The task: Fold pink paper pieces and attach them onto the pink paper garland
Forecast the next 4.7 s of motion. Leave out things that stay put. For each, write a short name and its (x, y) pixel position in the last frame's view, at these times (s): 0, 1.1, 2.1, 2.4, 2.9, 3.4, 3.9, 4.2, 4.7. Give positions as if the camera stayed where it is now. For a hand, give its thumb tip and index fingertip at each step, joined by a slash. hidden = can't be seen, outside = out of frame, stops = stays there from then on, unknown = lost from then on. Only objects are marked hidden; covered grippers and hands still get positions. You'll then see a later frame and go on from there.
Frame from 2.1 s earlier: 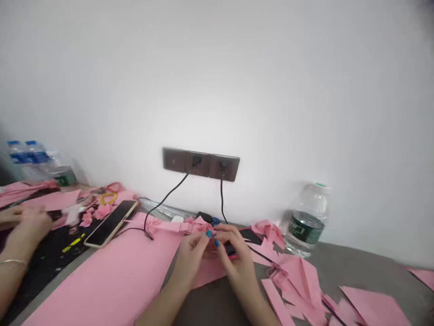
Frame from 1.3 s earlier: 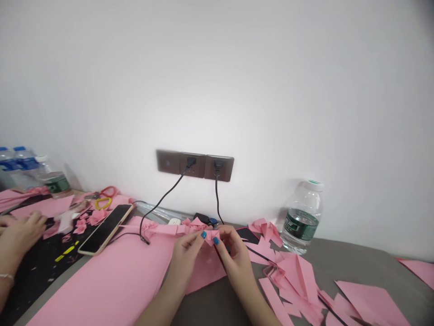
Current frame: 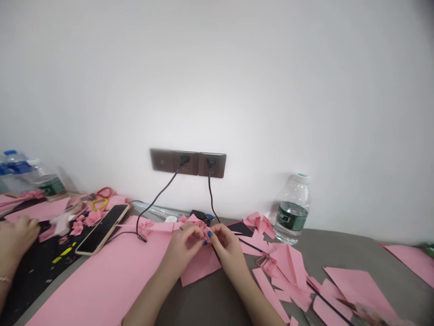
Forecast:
left hand: (201, 238)/(205, 239) (203, 235)/(202, 238) (207, 233)/(194, 234) (208, 233)/(197, 234) (203, 230)/(200, 234) (208, 234)/(204, 232) (204, 230)/(205, 229) (204, 229)/(205, 227) (202, 228)/(202, 224)
right hand: (208, 230)/(208, 236) (209, 229)/(208, 235) (206, 232)/(205, 237) (207, 232)/(207, 239) (208, 231)/(207, 241) (212, 232)/(210, 232) (212, 234)/(208, 238) (210, 236)/(203, 240) (208, 239)/(204, 243)

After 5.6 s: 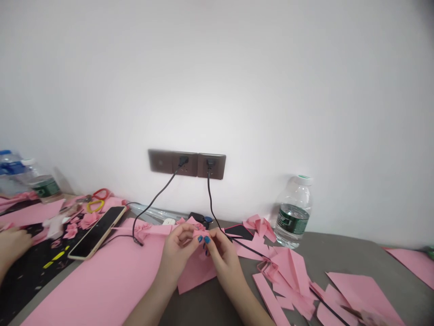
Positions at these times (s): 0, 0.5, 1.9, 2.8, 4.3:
left hand: (204, 236)/(198, 233) (204, 234)/(204, 234) (200, 232)/(204, 225) (203, 235)/(207, 227) (205, 239)/(203, 231)
right hand: (206, 236)/(204, 244) (206, 236)/(208, 245) (211, 230)/(209, 231) (212, 230)/(207, 232) (208, 233)/(204, 231)

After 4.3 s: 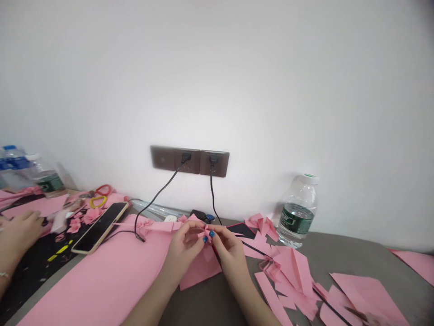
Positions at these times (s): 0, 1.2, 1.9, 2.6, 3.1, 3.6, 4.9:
left hand: (207, 237)/(205, 228) (205, 237)/(204, 228) (208, 234)/(204, 229) (208, 233)/(207, 229) (205, 230)/(206, 230) (201, 228)/(200, 230) (203, 232)/(199, 229)
right hand: (210, 231)/(206, 228) (211, 232)/(211, 233) (211, 231)/(213, 230) (213, 234)/(210, 237) (213, 236)/(202, 236) (210, 239)/(198, 235) (211, 231)/(212, 237)

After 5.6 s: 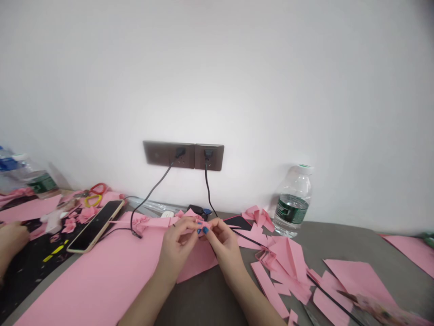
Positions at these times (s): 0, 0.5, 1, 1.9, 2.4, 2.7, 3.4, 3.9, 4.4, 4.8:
left hand: (198, 229)/(202, 230) (204, 230)/(200, 230) (203, 228)/(199, 234) (201, 226)/(199, 230) (197, 223)/(200, 228) (200, 226)/(200, 230) (202, 227)/(191, 231) (201, 227)/(194, 225) (205, 230)/(199, 230) (205, 233)/(199, 228)

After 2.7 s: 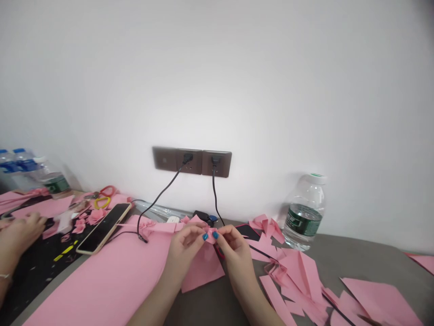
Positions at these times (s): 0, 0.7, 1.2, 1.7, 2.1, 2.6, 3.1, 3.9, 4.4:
left hand: (207, 234)/(207, 238) (209, 235)/(198, 238) (208, 234)/(201, 232) (212, 238)/(205, 237) (212, 242)/(206, 236) (211, 241)/(205, 234) (207, 234)/(205, 231) (210, 237)/(204, 232) (208, 234)/(202, 230)
right hand: (215, 232)/(216, 236) (212, 234)/(214, 238) (214, 236)/(212, 238) (215, 236)/(209, 238) (217, 237)/(212, 242) (215, 239)/(210, 242) (214, 243)/(207, 246) (210, 238)/(210, 244) (212, 236)/(213, 242)

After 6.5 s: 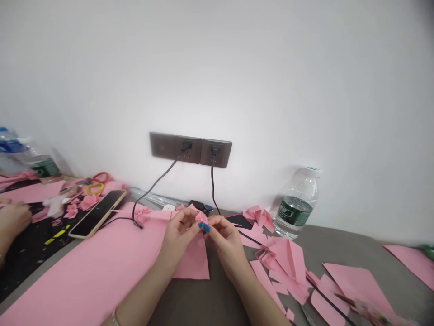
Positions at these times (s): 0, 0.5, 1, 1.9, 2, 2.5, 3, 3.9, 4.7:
left hand: (204, 220)/(198, 219) (206, 223)/(200, 219) (206, 222)/(202, 216) (202, 218)/(205, 215) (203, 218)/(205, 215) (206, 221)/(208, 220) (204, 218)/(206, 226) (202, 219)/(204, 224) (203, 221)/(205, 221)
right hand: (205, 224)/(206, 227) (207, 223)/(206, 234) (211, 223)/(209, 236) (213, 221)/(210, 224) (214, 220)/(213, 219) (211, 220)/(211, 226) (209, 222)/(209, 225) (210, 226)/(205, 225) (211, 228)/(204, 222)

